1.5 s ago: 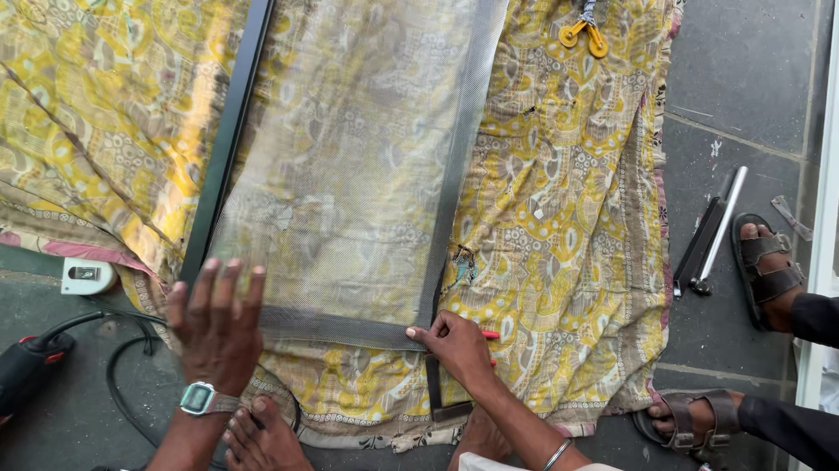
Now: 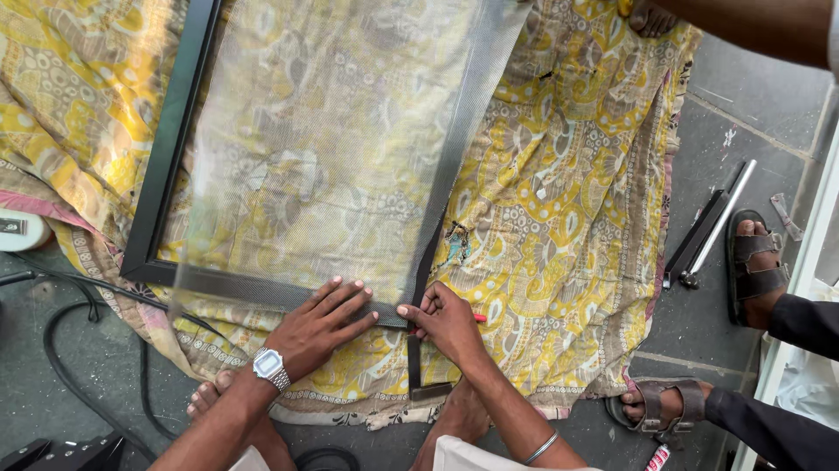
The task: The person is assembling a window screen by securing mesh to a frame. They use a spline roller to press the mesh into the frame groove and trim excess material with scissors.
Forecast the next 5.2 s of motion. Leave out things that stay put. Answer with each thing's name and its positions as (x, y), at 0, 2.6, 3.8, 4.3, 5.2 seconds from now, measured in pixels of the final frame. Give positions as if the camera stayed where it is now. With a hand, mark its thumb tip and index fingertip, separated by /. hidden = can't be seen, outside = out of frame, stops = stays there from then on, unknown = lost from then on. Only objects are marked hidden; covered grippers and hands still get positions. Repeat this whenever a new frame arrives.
wire mesh sheet: (347, 131) (351, 38) (362, 113) (353, 118) (374, 73)
left hand: (337, 328)/(377, 310) (301, 300)/(307, 285) (367, 338)/(381, 310) (373, 336)/(393, 311) (169, 238)/(153, 208)
right hand: (400, 309)/(423, 312) (462, 336)/(464, 332) (411, 284)/(425, 289) (414, 286)/(425, 287) (420, 283)/(430, 282)

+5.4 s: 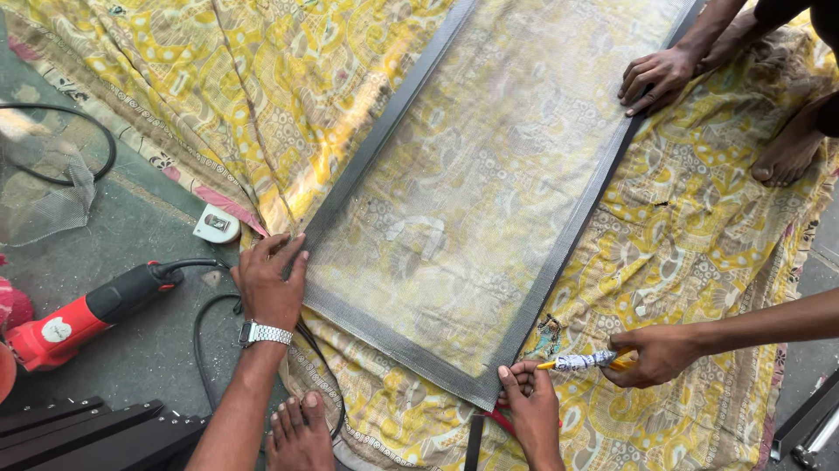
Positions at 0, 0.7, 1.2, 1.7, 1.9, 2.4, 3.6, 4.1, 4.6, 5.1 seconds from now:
wire mesh sheet: (498, 164) (464, 178) (463, 169) (469, 182) (479, 185) (466, 202) (460, 205) (467, 199) (462, 197) (479, 197)
yellow spline roller: (587, 360) (587, 360) (587, 360) (587, 360) (587, 360) (587, 360) (584, 356) (653, 385) (510, 402) (499, 387)
left hand: (304, 257)/(301, 238) (296, 251)/(287, 241) (293, 256)/(284, 246) (297, 249)/(288, 236) (300, 248)/(290, 235) (361, 283)/(370, 276) (470, 407)/(486, 376) (472, 403)/(486, 378) (465, 401)/(479, 387) (466, 401)/(477, 389)
right hand: (502, 371)/(510, 372) (507, 368)/(508, 373) (500, 370)/(508, 377) (500, 373)/(508, 378) (500, 373)/(507, 379) (498, 372)/(506, 379) (595, 390)/(602, 358) (640, 392)/(662, 372) (509, 410)/(504, 386) (513, 416)/(502, 391)

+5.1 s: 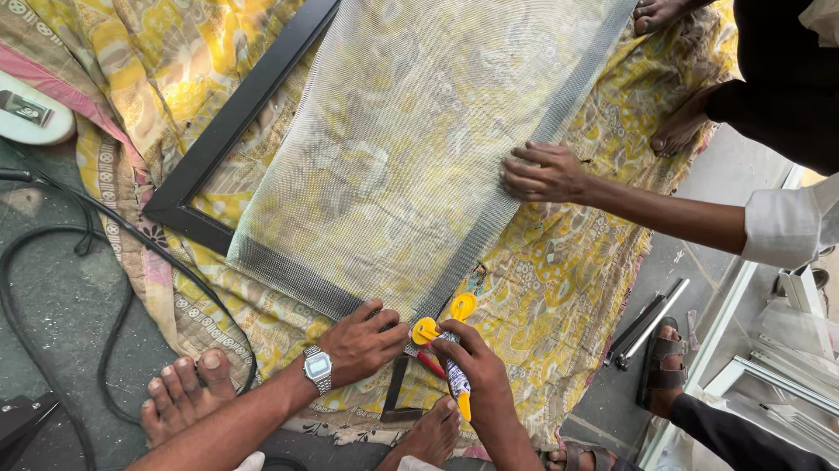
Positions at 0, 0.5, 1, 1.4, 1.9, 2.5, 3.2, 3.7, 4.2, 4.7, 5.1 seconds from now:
wire mesh sheet: (426, 131) (414, 145) (396, 156) (410, 151) (410, 146) (398, 152) (395, 159) (386, 163) (390, 166) (383, 164) (379, 156)
yellow spline roller: (451, 353) (447, 350) (448, 351) (454, 333) (451, 343) (447, 346) (435, 361) (437, 358) (437, 364) (429, 366) (450, 332)
right hand: (443, 366)/(435, 344) (443, 369)/(431, 342) (442, 369)/(431, 337) (445, 358)/(436, 328) (461, 358)/(434, 328) (441, 366)/(426, 339) (421, 369)/(449, 346) (424, 356)/(448, 345) (419, 366)/(451, 352) (421, 350)/(450, 336) (431, 345)/(456, 332)

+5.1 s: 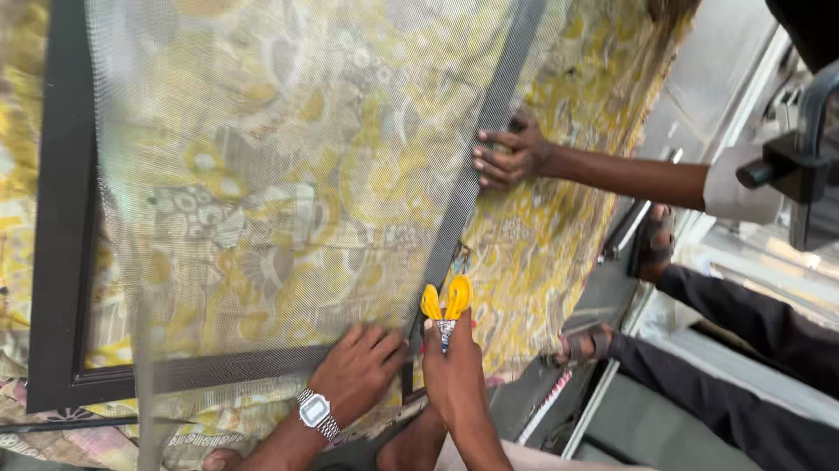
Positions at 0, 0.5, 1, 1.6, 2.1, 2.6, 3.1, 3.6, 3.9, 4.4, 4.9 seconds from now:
wire mesh sheet: (302, 144) (317, 145) (316, 139) (337, 123) (326, 126) (337, 96) (319, 80) (332, 96) (323, 103) (344, 115) (319, 124)
yellow spline roller: (446, 327) (453, 306) (452, 308) (465, 270) (470, 273) (476, 251) (452, 308) (444, 361) (440, 358) (466, 360) (507, 342)
left hand: (389, 381)/(399, 358) (393, 376)/(405, 348) (396, 368)/(406, 339) (396, 369)/(407, 336) (402, 365)/(412, 337) (397, 363)/(406, 336) (401, 367)/(409, 344) (404, 362)/(405, 351) (401, 357)/(405, 348) (391, 374)/(405, 349) (387, 375)/(406, 351)
right hand: (430, 348)/(452, 320) (435, 320)/(455, 293) (442, 295)/(462, 263) (451, 275)/(466, 254) (457, 248)/(476, 218) (460, 244)/(471, 225) (439, 302)/(449, 276) (422, 354)/(423, 331) (427, 354)/(434, 325) (453, 357)/(453, 342) (436, 408)/(433, 389)

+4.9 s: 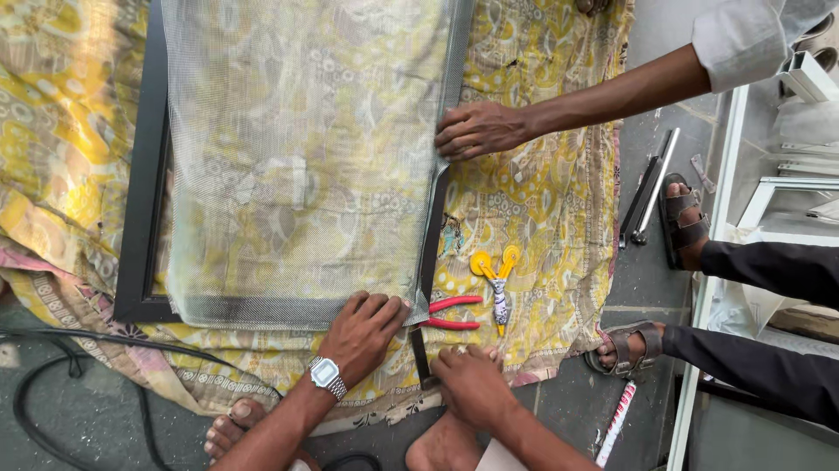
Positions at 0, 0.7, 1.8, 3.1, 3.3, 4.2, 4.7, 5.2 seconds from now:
wire mesh sheet: (308, 118) (318, 129) (328, 146) (324, 135) (317, 138) (341, 111) (333, 128) (305, 150)
dark L-shaped metal tool: (422, 364) (436, 361) (425, 304) (437, 305) (494, 268) (495, 284) stops
left hand: (391, 332)/(406, 309) (391, 330)/(406, 308) (395, 328)/(403, 308) (397, 328)/(402, 311) (397, 330)/(402, 310) (407, 336)/(409, 304) (324, 360)/(334, 338) (231, 430)/(227, 413)
right hand: (454, 383)/(448, 364) (433, 398)/(428, 372) (442, 322)/(434, 311) (439, 310)/(429, 299) (482, 275)/(475, 259) (416, 301)/(419, 297) (415, 298)/(421, 298) (415, 300)/(427, 302)

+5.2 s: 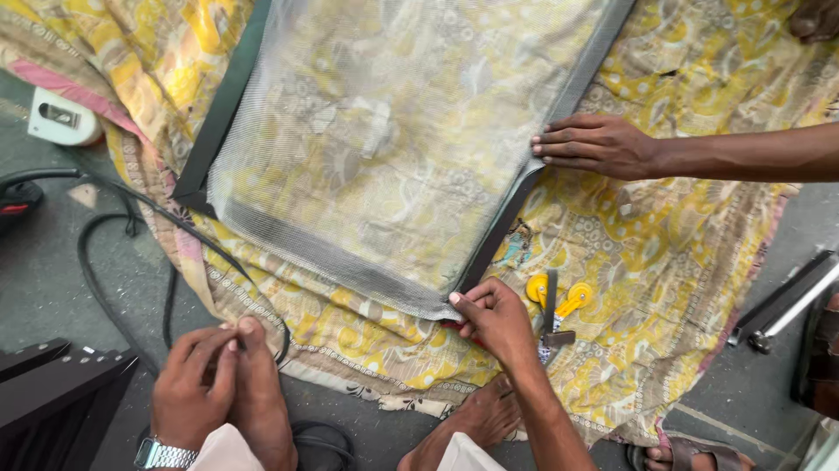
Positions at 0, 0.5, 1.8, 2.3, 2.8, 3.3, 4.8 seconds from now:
wire mesh sheet: (400, 105) (406, 106) (419, 109) (433, 96) (452, 70) (478, 33) (500, 15)
left hand: (234, 345)/(236, 328) (193, 343)/(187, 332) (255, 430)/(261, 408) (306, 343)/(310, 320) (303, 338)/(303, 318) (313, 325)/(314, 298) outside
right hand: (455, 298)/(467, 306) (453, 297)/(469, 305) (456, 296)/(477, 303) (455, 294)/(476, 303) (455, 294)/(474, 302) (455, 288)/(475, 299) (548, 181)/(519, 182)

